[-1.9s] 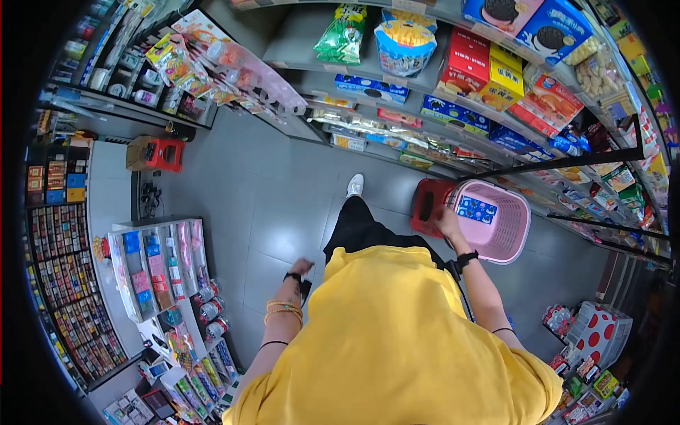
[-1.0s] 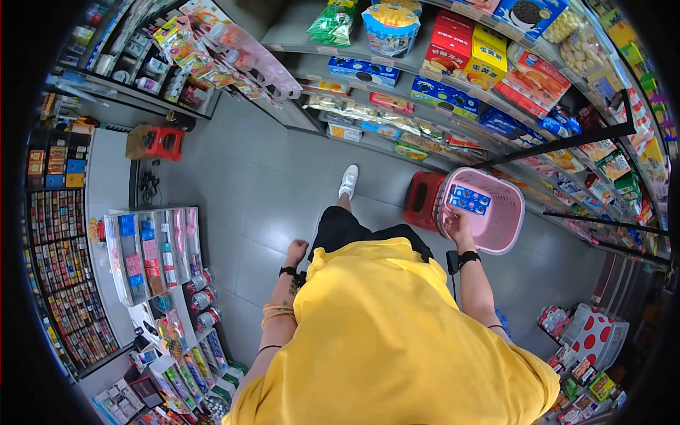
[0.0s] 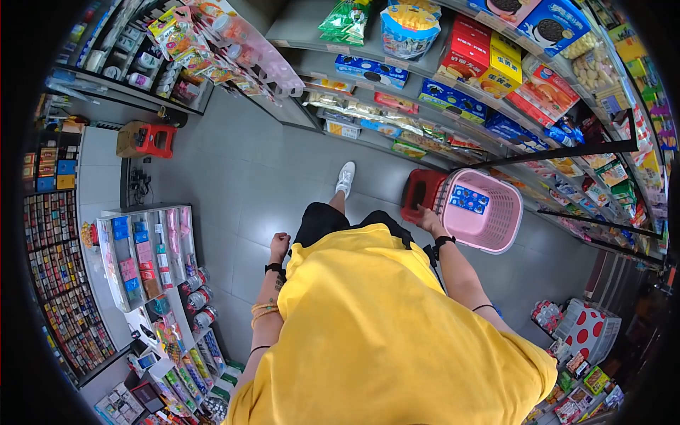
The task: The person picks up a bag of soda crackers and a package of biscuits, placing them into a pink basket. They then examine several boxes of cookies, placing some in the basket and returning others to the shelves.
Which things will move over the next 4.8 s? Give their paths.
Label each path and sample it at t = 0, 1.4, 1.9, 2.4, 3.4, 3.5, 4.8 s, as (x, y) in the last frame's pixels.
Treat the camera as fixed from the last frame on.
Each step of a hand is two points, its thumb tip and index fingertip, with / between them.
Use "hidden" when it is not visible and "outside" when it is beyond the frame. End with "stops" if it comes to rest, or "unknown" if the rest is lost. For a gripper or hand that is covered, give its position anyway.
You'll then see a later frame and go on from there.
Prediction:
left hand: (289, 236)/(285, 234) (297, 230)/(296, 231) (298, 232)/(298, 233) (301, 234)/(299, 235) (305, 237)/(302, 237) stops
right hand: (416, 224)/(419, 203) (439, 212)/(442, 208) (442, 218)/(448, 219) stops

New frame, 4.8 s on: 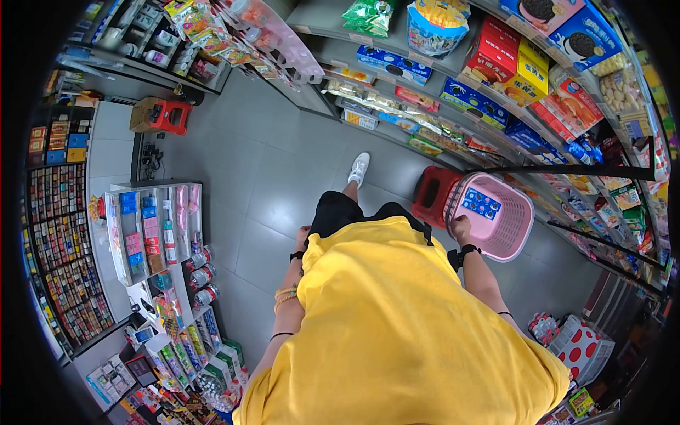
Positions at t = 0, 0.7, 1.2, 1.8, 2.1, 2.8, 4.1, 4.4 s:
right hand: (452, 220)/(456, 220) (453, 221)/(456, 220) (452, 222)/(456, 220) (451, 220)/(457, 220) (451, 221)/(457, 220) (452, 219)/(456, 220) (461, 219)/(464, 227) (464, 227)/(466, 228)

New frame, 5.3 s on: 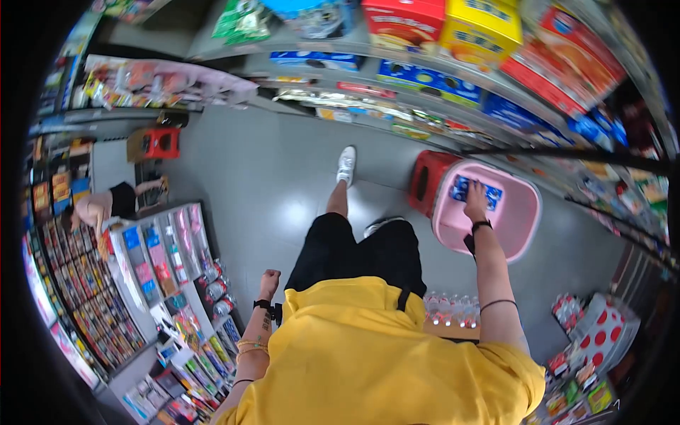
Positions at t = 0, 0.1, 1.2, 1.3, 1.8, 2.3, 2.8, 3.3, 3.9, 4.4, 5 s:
pair of blue and pink Oreo boxes: (475, 193) (476, 193) (457, 228) (429, 254) (275, 311) (247, 328) (245, 302) (253, 303) (256, 288) (243, 290) (255, 291)
left hand: (279, 272)/(277, 273) (278, 272)/(276, 274) (293, 249)/(291, 236) (301, 260)/(298, 237) (251, 331)/(250, 284) (221, 325)/(230, 301) (207, 299)/(222, 287) (213, 299)/(230, 287) (214, 285)/(228, 272) (203, 304)/(210, 268) (221, 289)/(229, 270)
right hand: (470, 203)/(472, 179) (469, 203)/(472, 178) (453, 246)/(480, 214) (426, 275)/(452, 233) (269, 338)/(266, 276) (226, 348)/(222, 300) outside outside (271, 325)/(292, 287) (257, 326)/(267, 287) (262, 325)/(273, 296)

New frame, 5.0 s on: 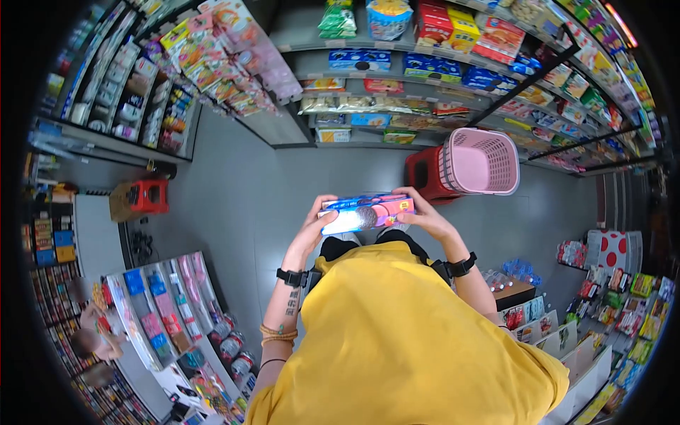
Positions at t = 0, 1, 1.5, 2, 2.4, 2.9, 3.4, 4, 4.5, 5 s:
pair of blue and pink Oreo boxes: (367, 212) (390, 233) (383, 232) (385, 229) (383, 227) (385, 226) (389, 225) (386, 229) stops
left hand: (337, 213)/(337, 199) (362, 248)/(364, 225) (355, 250)/(354, 228) (356, 247)/(356, 225) (354, 246)/(354, 222) (349, 246)/(348, 219) (337, 235)/(343, 217) (338, 239)/(345, 221) (339, 243)/(345, 227) (348, 254)/(353, 225)
right hand: (399, 217)/(396, 194) (421, 235)/(417, 229) (415, 241)/(413, 225) (416, 249)/(420, 219) (415, 247)/(419, 220) (416, 245)/(420, 218) (420, 245)/(422, 215) (421, 248)/(419, 215) (425, 225)/(414, 219) (426, 227)/(414, 222)

